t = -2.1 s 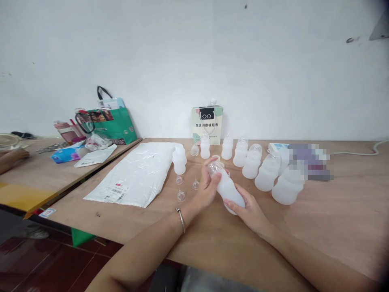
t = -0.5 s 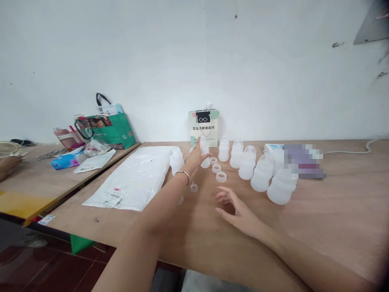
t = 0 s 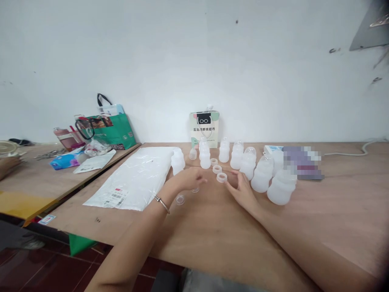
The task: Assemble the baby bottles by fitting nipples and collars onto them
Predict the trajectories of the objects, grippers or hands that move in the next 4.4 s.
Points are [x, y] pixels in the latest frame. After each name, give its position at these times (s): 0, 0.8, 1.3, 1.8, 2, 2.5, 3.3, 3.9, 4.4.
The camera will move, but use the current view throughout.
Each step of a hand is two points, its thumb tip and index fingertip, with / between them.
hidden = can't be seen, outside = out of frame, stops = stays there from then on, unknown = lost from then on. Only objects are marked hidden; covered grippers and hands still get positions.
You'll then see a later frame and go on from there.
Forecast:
translucent collar ring: [222, 178] [221, 187] [222, 180] [223, 180] [223, 183] [223, 185] stops
clear silicone nipple: [195, 188] [209, 181] [219, 176] [222, 179] [223, 182] [223, 184] stops
left hand: [207, 179]/[199, 184] [193, 186]/[198, 188] [220, 179]/[221, 177] [225, 188]/[225, 181] [227, 192]/[226, 182] [229, 195]/[227, 184] [232, 193]/[228, 179] [231, 197]/[229, 183] [227, 193]/[224, 176]
right hand: [225, 182]/[229, 174] [227, 184]/[220, 180] [227, 177]/[221, 178] [227, 177]/[223, 177] [228, 178]/[223, 179] [227, 187]/[225, 185] [223, 191]/[224, 187] [223, 190]/[226, 190] [226, 180]/[221, 178]

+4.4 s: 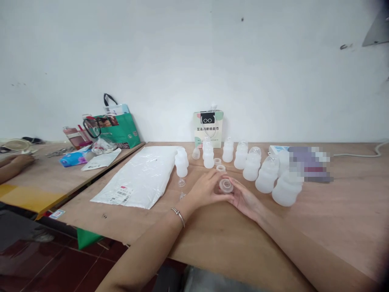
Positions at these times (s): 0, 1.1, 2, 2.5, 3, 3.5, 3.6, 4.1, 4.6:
frosted baby bottle body: [181, 165] [182, 164] [213, 191] [213, 194] [220, 193] [218, 190] [214, 182] [221, 193] [225, 196]
translucent collar ring: [226, 186] [225, 188] [231, 176] [228, 179] [230, 177] [226, 176] [220, 168] [229, 178] [231, 179]
clear silicone nipple: [226, 185] [225, 186] [235, 172] [232, 174] [233, 172] [230, 171] [222, 164] [232, 173] [234, 173]
left hand: [230, 192]/[227, 176] [183, 156]/[172, 155] [219, 186]/[225, 188] [218, 188]/[225, 196] [227, 192]/[231, 184] [224, 187]/[227, 179] [219, 180]/[220, 172] [230, 193]/[230, 187] [235, 193]/[235, 195]
right hand: [229, 180]/[224, 178] [226, 183]/[222, 181] [236, 175]/[231, 170] [231, 181]/[226, 174] [232, 179]/[231, 173] [244, 171]/[233, 166] [246, 171]/[233, 166] [235, 177]/[229, 173] [233, 177]/[225, 174]

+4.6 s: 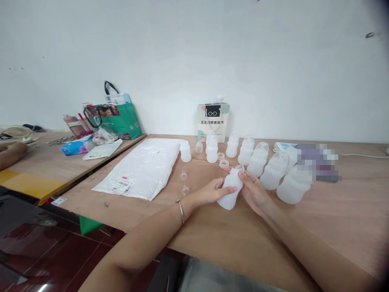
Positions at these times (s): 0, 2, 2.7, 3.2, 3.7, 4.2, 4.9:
frosted baby bottle body: [230, 191] [239, 197] [237, 196] [237, 196] [228, 197] [226, 198] [226, 193]
translucent collar ring: [237, 174] [246, 176] [246, 176] [235, 176] [223, 176] [222, 179] [224, 175]
clear silicone nipple: [241, 168] [246, 170] [246, 170] [234, 169] [220, 168] stops
clear dome bottle cap: [199, 148] hidden [206, 159] [209, 162] stops
clear dome bottle cap: hidden hidden hidden [203, 149] [220, 168] [220, 171] [222, 167]
left hand: [241, 188]/[239, 190] [207, 152]/[204, 148] [207, 166]/[204, 154] [210, 155]/[206, 142] [224, 174]/[225, 163] [224, 170]/[224, 174] [229, 187]/[228, 158]
right hand: [240, 171]/[230, 168] [242, 172]/[237, 176] [241, 172]/[237, 176] [230, 179]/[231, 172] [218, 194]/[226, 180] [215, 195]/[218, 190] [217, 192]/[228, 180]

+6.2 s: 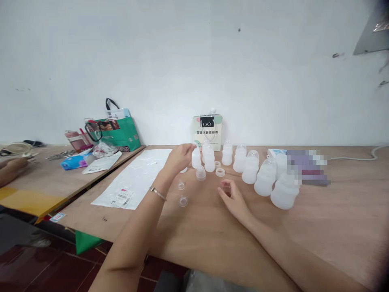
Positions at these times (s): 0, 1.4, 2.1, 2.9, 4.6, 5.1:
frosted baby bottle body: [281, 164] [281, 164] [281, 164] [281, 164] [281, 164] [273, 164]
translucent collar ring: [220, 172] [218, 188] [218, 185] [216, 192] [211, 182] [209, 179]
clear silicone nipple: [184, 201] [211, 178] [217, 184] [216, 191] [214, 181] [211, 176]
left hand: [194, 147]/[195, 151] [215, 178]/[215, 178] [220, 194]/[222, 185] [222, 199]/[220, 188] [213, 189]/[218, 175] [211, 185]/[214, 172]
right hand: [220, 189]/[222, 183] [224, 188]/[219, 185] [222, 189]/[219, 185] [219, 194]/[219, 192] [313, 146]/[315, 146] unknown

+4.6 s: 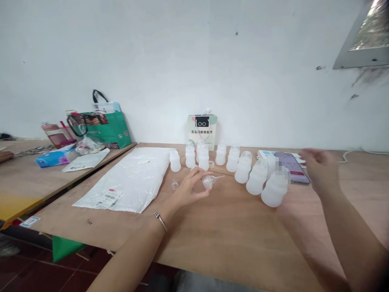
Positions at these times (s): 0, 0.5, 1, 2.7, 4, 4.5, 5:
frosted baby bottle body: [270, 165] [264, 165] [255, 165] [217, 191] [215, 193] [215, 198] [212, 193]
translucent collar ring: [208, 182] [205, 178] [198, 173] [206, 174] [206, 178] [207, 180] [208, 176]
clear silicone nipple: [211, 180] [208, 176] [194, 174] [202, 170] [203, 172] [204, 173] [207, 168]
left hand: [209, 188]/[214, 174] [207, 185]/[210, 171] [203, 177]/[201, 166] unknown

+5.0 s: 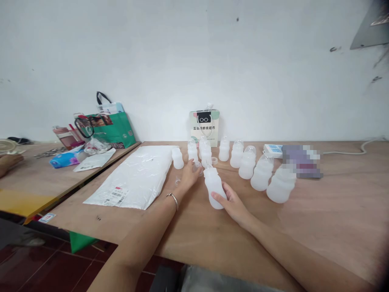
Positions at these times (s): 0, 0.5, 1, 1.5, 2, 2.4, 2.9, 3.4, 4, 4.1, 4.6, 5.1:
frosted baby bottle body: [215, 189] [214, 190] [217, 191] [218, 193] [217, 181] [184, 157] [188, 163] stops
frosted baby bottle body: [177, 158] [177, 158] [177, 158] [177, 158] [177, 158] [177, 158] [177, 158] [173, 161] [170, 154] [170, 154] [170, 154] hidden
translucent collar ring: [210, 172] [207, 175] [210, 174] [211, 177] [214, 169] [183, 150] [186, 154] stops
translucent collar ring: [214, 161] [214, 161] [214, 161] [214, 161] [214, 161] [214, 161] [214, 161] [214, 161] [214, 163] [216, 166] [215, 177] [212, 184]
clear silicone nipple: [177, 182] [177, 182] [177, 182] [177, 182] [177, 182] [177, 182] [177, 182] [177, 182] [179, 178] [179, 178] [181, 175] [208, 173]
clear dome bottle cap: [198, 165] [195, 160] [205, 165] [207, 169] [213, 163] [182, 147] [185, 150] stops
left hand: [204, 166]/[199, 159] [197, 162]/[194, 153] [220, 186]/[205, 158] [221, 187]/[208, 163] [218, 181]/[209, 154] [189, 157]/[177, 144] [191, 162]/[182, 150] [186, 157]/[174, 151] [180, 186]/[182, 181] [179, 185]/[183, 181] [180, 177]/[185, 173] [209, 176]/[210, 174]
right hand: [213, 191]/[211, 184] [211, 194]/[210, 186] [215, 195]/[213, 186] [215, 195]/[213, 185] [215, 191]/[218, 177] [214, 192]/[218, 180] [214, 191]/[216, 183] [218, 184]/[220, 177] [214, 167]/[213, 163] [214, 168]/[214, 166] [217, 177]/[219, 178] [218, 180]/[210, 179]

